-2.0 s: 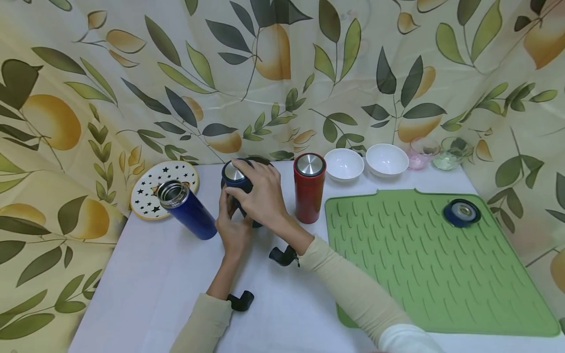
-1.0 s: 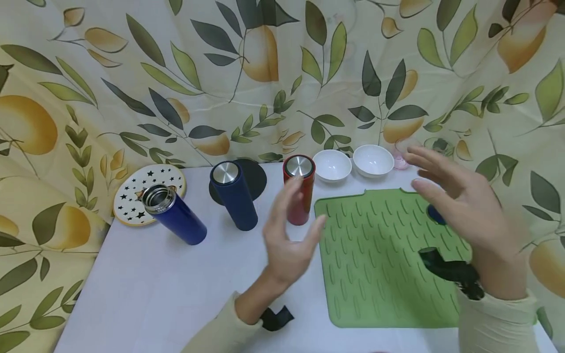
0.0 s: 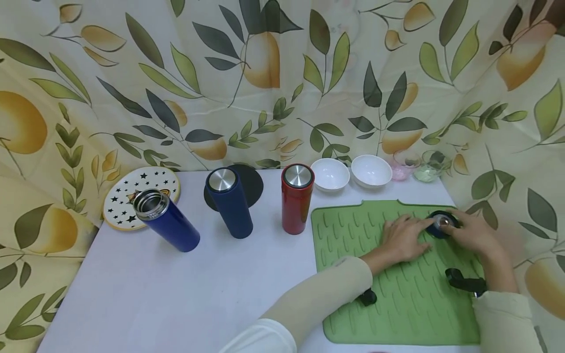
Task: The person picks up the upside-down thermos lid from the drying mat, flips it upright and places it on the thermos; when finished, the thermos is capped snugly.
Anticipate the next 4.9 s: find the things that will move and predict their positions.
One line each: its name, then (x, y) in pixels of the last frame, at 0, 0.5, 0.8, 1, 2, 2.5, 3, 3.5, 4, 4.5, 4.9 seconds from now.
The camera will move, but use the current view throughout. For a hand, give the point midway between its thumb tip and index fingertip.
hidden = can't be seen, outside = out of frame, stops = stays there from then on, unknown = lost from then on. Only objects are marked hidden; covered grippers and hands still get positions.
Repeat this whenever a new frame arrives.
blue thermos lid with black top: (441, 224) (427, 221) (387, 225) (372, 231) (351, 223) (350, 222) (347, 221) (352, 224) (383, 177) (174, 178) (137, 197)
left hand: (445, 231) (431, 221) (395, 226) (379, 231) (337, 213) (342, 208) (342, 210) (346, 219) (245, 218) (161, 216) (168, 221)
right hand: (451, 214) (438, 212) (399, 214) (383, 216) (355, 210) (355, 216) (357, 205) (352, 216) (374, 172) (178, 182) (137, 198)

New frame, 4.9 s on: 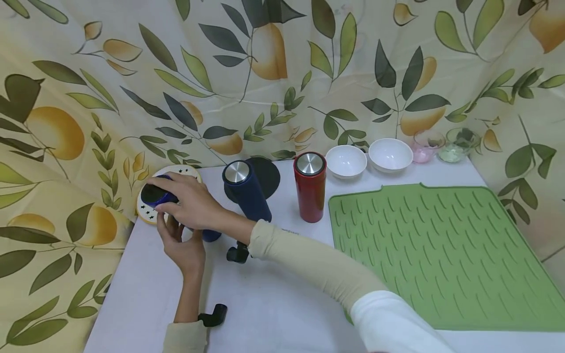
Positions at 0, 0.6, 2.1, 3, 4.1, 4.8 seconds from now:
blue thermos lid with black top: (160, 193) (161, 194) (171, 196) stops
right hand: (160, 194) (164, 195) (178, 194) (177, 196) stops

